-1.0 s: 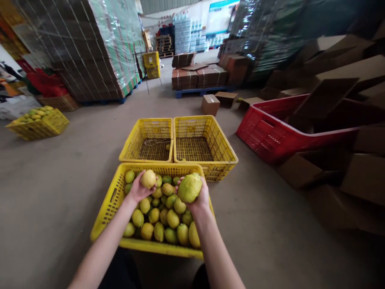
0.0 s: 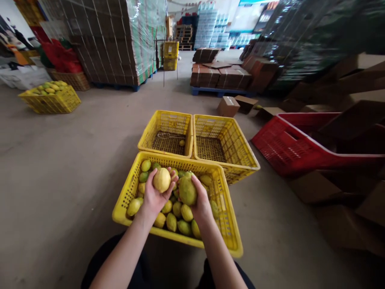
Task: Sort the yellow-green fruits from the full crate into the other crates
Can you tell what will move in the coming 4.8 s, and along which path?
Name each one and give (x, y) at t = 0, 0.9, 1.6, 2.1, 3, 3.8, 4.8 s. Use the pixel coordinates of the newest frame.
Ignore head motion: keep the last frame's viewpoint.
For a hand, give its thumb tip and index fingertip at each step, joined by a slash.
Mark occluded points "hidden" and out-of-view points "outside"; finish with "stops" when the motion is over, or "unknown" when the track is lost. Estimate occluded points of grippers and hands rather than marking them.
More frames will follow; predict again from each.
large bumpy green lemon: (187, 189) (185, 188) (192, 197) (185, 191) (189, 194) (189, 192) (158, 180)
smooth yellow lemon: (161, 180) (169, 186) (165, 188) (166, 178) (167, 181) (163, 193) (196, 182)
left hand: (159, 171)/(168, 168) (160, 176)/(168, 168) (161, 182)/(167, 179) (160, 176)/(170, 173) (171, 183)/(170, 173) (162, 182)/(166, 179) (156, 172)/(164, 165)
right hand: (190, 175)/(186, 175) (192, 180)/(188, 177) (195, 185)/(189, 186) (187, 178)/(185, 177) (189, 183)/(188, 178) (196, 179)/(189, 178) (199, 178)/(195, 175)

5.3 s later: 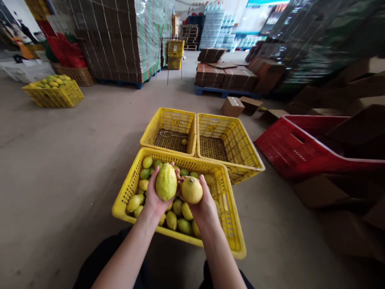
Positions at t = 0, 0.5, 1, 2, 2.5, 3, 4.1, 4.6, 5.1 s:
large bumpy green lemon: (166, 182) (157, 181) (145, 182) (242, 157) (244, 163) hidden hidden hidden hidden
smooth yellow lemon: (192, 190) (185, 200) (180, 143) (181, 145) stops
large pale yellow bumpy lemon: hidden hidden hidden hidden (211, 212) (181, 183) (174, 177) (209, 186) (198, 188)
left hand: (162, 166)/(171, 162) (157, 170)/(162, 169) (150, 170)/(156, 168) (213, 143)/(214, 145) unknown
right hand: (198, 172)/(189, 177) (181, 189)/(178, 192) (186, 150)/(177, 150) (264, 209)/(276, 213) (260, 211)/(268, 211) (178, 197)/(174, 190) (174, 181)/(177, 173) (212, 175)/(207, 174) (201, 179)/(196, 179)

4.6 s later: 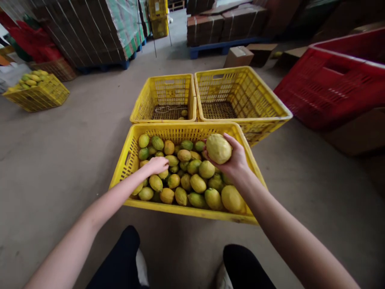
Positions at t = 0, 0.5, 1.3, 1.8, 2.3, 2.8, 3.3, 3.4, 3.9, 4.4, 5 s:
large pale yellow bumpy lemon: (218, 149) (205, 156) (205, 157) (203, 158) (204, 158) (206, 156) (205, 158) (203, 156) (191, 142) (195, 144) (192, 142)
small yellow-green lemon: hidden hidden hidden hidden hidden (172, 167) (175, 153) (170, 144) (169, 140) (168, 142) (166, 139)
left hand: (170, 167)/(169, 167) (176, 165)/(176, 160) (176, 178)/(178, 176) (175, 167)/(181, 158) (158, 167)/(161, 160) (178, 173)/(177, 165) (172, 150)/(173, 148) (164, 138)/(167, 140) (162, 129)/(167, 132) (159, 134)/(167, 136) (159, 134)/(168, 133)
right hand: (221, 134)/(214, 135) (208, 145)/(201, 146) (209, 147)/(204, 147) (206, 147)/(202, 148) (206, 146)/(203, 147) (209, 146)/(206, 147) (206, 146)/(203, 147) (204, 144)/(201, 145) (195, 133)/(193, 133) (201, 134)/(196, 136) (198, 135)/(193, 136)

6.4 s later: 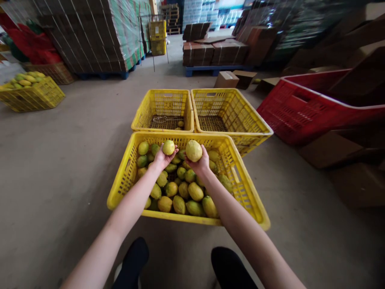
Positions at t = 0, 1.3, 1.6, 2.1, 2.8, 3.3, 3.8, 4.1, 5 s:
small yellow-green lemon: (168, 147) (172, 146) (173, 146) (170, 146) (168, 148) (168, 147) (167, 144) (170, 143) (167, 123)
left hand: (164, 141)/(172, 141) (178, 148)/(169, 142) (176, 146)/(170, 141) (169, 141)/(173, 143) (165, 146)/(174, 144) (163, 143)/(176, 147) (174, 147)/(165, 143) (175, 146)/(170, 143) unknown
right hand: (200, 145)/(192, 145) (183, 153)/(195, 145) (190, 147)/(194, 145) (196, 143)/(191, 144) (197, 147)/(190, 146) (197, 147)/(187, 147) (186, 150)/(198, 145) (186, 150)/(193, 145) (209, 146)/(202, 147)

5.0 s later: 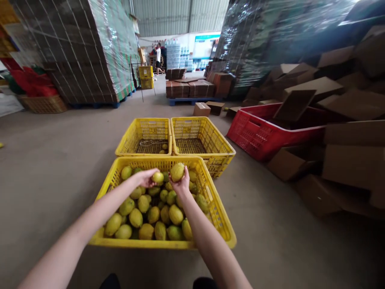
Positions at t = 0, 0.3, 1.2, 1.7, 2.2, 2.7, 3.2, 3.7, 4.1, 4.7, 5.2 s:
large pale yellow bumpy lemon: (177, 172) (178, 172) (201, 137) (198, 143) stops
small yellow-green lemon: (152, 146) (150, 140) (162, 142) stops
round yellowish mottled lemon: hidden hidden (133, 188) (133, 188) (135, 185) (135, 177) (133, 178) (140, 182) (143, 168) (148, 175) (149, 178)
plump green and yellow lemon: (177, 193) (177, 193) (177, 193) (177, 193) (177, 193) (177, 193) (177, 193) (171, 194) (155, 169) (163, 180) (166, 184)
right hand: (184, 167)/(178, 168) (183, 167)/(178, 168) (193, 138)/(188, 142) (143, 198)/(141, 187) (135, 190)/(140, 183) (159, 171)/(160, 174) unknown

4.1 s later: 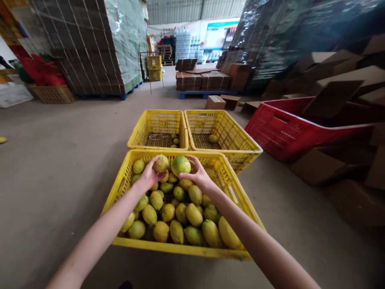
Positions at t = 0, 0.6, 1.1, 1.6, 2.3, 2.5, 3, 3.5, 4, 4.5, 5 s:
round yellowish mottled lemon: (161, 164) (164, 172) (165, 175) (165, 175) (163, 174) (162, 175) (161, 176) (161, 175) (161, 175) (161, 174) (157, 172)
plump green and yellow lemon: (180, 166) (185, 178) (187, 183) (188, 182) (186, 182) (185, 182) (186, 181) (187, 181) (188, 183) (189, 181) (189, 178)
left hand: (158, 158)/(163, 160) (160, 167)/(170, 166) (159, 171)/(167, 170) (159, 169)/(169, 169) (158, 164)/(164, 165) (157, 168)/(166, 166) (156, 169)/(163, 167) (155, 170)/(163, 168) (156, 169)/(165, 169) (158, 164)/(165, 163) (150, 164)/(159, 163)
right hand: (178, 175)/(182, 159) (187, 169)/(183, 174) (192, 173)/(186, 177) (189, 172)/(186, 174) (189, 171)/(184, 174) (190, 173)/(184, 174) (191, 174)/(184, 174) (193, 174)/(185, 174) (195, 175)/(187, 175) (192, 172)/(187, 170) (195, 172)/(190, 170)

